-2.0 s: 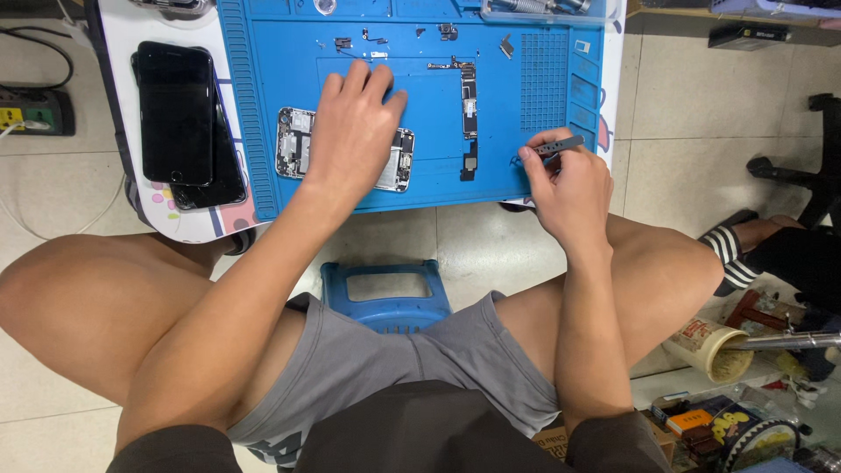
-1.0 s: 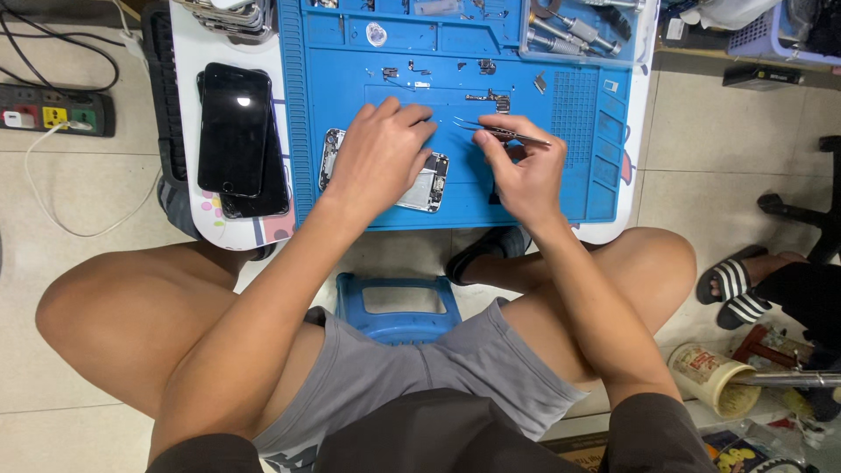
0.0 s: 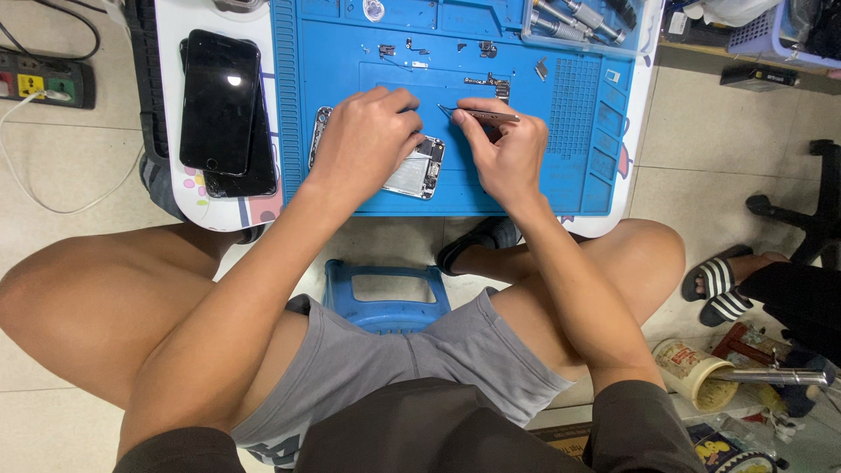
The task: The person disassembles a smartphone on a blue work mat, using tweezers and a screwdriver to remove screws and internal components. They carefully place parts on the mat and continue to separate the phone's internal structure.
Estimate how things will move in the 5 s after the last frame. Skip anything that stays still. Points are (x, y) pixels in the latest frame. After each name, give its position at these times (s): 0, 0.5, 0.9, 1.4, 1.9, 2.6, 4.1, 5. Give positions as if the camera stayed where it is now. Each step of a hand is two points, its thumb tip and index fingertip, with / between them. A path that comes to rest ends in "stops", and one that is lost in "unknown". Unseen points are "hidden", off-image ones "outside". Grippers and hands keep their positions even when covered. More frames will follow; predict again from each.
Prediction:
curved metal tweezers: (481, 116) (541, 139) (571, 208) (560, 209) (561, 207) (596, 201) (578, 129) (578, 129)
silver precision screwdriver: (586, 16) (586, 16) (586, 16) (586, 16) (586, 16) (586, 16) (586, 16) (638, 29)
left hand: (414, 133)/(413, 133) (424, 138)/(411, 133) (435, 139)/(416, 133) (434, 138)/(420, 131) (433, 126)/(419, 127) (420, 192)/(429, 127) (431, 182)/(427, 132) (430, 181)/(432, 126)
right hand: (465, 107)/(459, 102) (512, 132)/(507, 130) (544, 197)/(535, 201) (530, 200)/(529, 198) (530, 197)/(530, 194) (555, 189)/(558, 183) (602, 24)/(608, 20) (623, 21)/(644, 32)

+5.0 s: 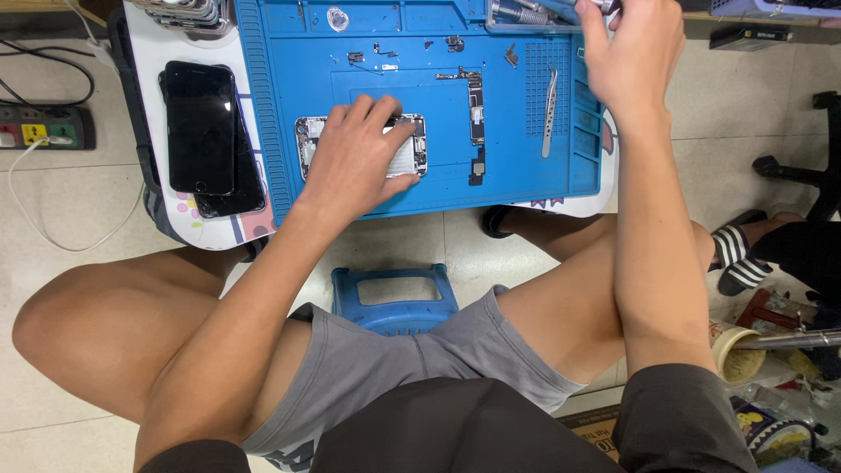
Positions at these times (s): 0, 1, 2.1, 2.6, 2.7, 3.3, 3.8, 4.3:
silver precision screwdriver: (598, 7) (466, 85) (438, 98) (437, 104) (435, 106) (424, 101) (420, 109) (418, 112)
left hand: (414, 180)/(409, 126) (415, 183)/(406, 129) (415, 183)/(403, 131) (412, 155)/(399, 136) (397, 134)/(395, 137) stops
right hand: (584, 0)/(606, 9) (446, 96)/(457, 83) (423, 110)/(429, 100) (420, 111)/(429, 103) (418, 113)/(429, 106) (419, 94)/(433, 98) (431, 87)/(427, 85) (428, 92)/(424, 90)

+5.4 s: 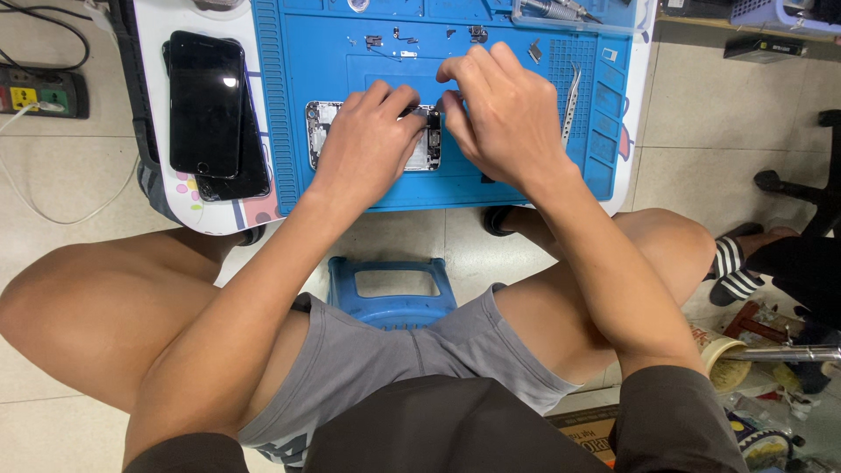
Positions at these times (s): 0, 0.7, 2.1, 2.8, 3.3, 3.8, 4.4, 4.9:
curved metal tweezers: (570, 108) (570, 108) (570, 108) (570, 108) (581, 108) (590, 124) (610, 98) (539, 156)
silver precision screwdriver: (444, 101) (455, 101) outside outside outside outside outside hidden
left hand: (415, 128)/(413, 126) (416, 126)/(413, 126) (447, 119)/(446, 112) (442, 114)/(442, 111) (452, 132)/(450, 135) (431, 134)/(434, 134) (445, 134)/(435, 129) (449, 140)/(453, 141)
right hand: (452, 88)/(450, 78) (455, 99)/(450, 82) outside (583, 71)/(590, 77) (574, 126)/(585, 126) (576, 117)/(577, 96) (579, 93)/(572, 105) (495, 150)/(490, 149)

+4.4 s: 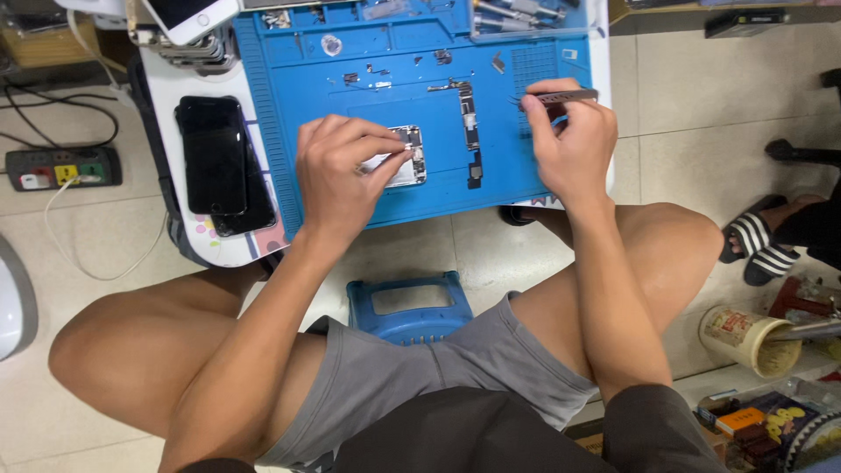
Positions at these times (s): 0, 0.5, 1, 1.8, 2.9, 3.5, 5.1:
curved metal tweezers: (559, 97) (493, 157) (484, 185) (482, 190) (563, 154) (554, 157) (530, 125)
left hand: (413, 150)/(403, 147) (416, 155)/(418, 156) (430, 162)/(422, 158) (434, 165)/(427, 163) (401, 186)/(402, 144) (400, 193)/(400, 146) (408, 183)/(409, 128)
right hand: (530, 97)/(527, 108) (455, 157)/(452, 157) (447, 172)/(447, 173) (448, 175)/(444, 181) (534, 153)/(533, 146) (526, 155)/(525, 147) (546, 15)/(558, 7)

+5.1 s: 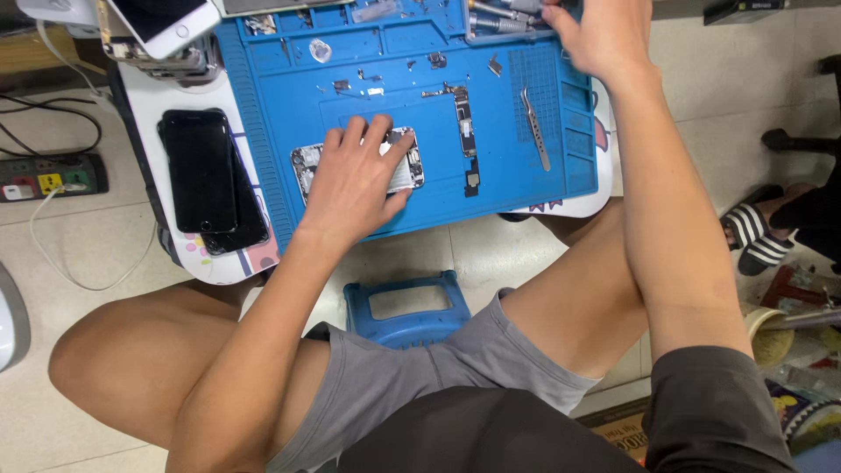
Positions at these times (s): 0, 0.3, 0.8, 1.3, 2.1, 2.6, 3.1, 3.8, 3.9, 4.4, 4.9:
silver precision screwdriver: (528, 7) outside (471, 114) (446, 113) (439, 114) (427, 117) (416, 119) stops
right hand: (547, 9)/(559, 0) outside (460, 114)/(467, 114) (429, 114)/(435, 109) (422, 114)/(428, 108) (404, 102)/(428, 96) (421, 92)/(421, 89) (427, 112)/(414, 96) (418, 108)/(415, 97) (426, 115)/(417, 101) (427, 107)/(419, 98)

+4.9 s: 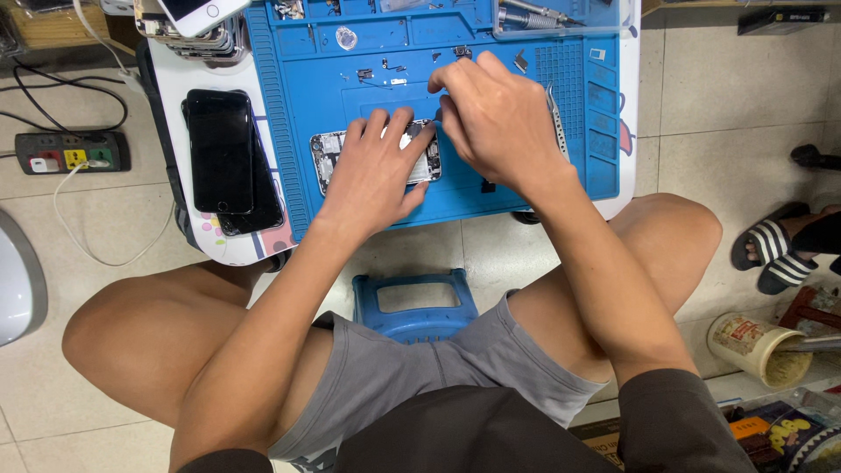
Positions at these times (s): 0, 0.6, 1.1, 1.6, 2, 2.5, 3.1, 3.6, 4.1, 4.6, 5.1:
curved metal tweezers: (557, 125) (557, 125) (557, 125) (557, 125) (557, 125) (557, 125) (557, 125) (557, 125) (557, 125) (586, 113) (595, 155)
silver precision screwdriver: (440, 113) (446, 109) (444, 111) (447, 111) (466, 106) (486, 103) (596, 21) outside (552, 17) hidden hidden
left hand: (425, 182)/(427, 127) (424, 182)/(427, 125) (424, 182)/(428, 124) (425, 183)/(428, 125) (435, 170)/(421, 121) (436, 126)/(431, 115) (433, 123)/(433, 125) (430, 128)/(432, 128) (442, 136)/(442, 140) (457, 160)/(452, 164) (459, 164)/(455, 173)
right hand: (449, 97)/(442, 87) (441, 101)/(447, 88) (447, 113)/(448, 92) (455, 119)/(449, 99) (469, 110)/(473, 87) (471, 99)/(493, 71) (551, 20)/(561, 23) outside unknown

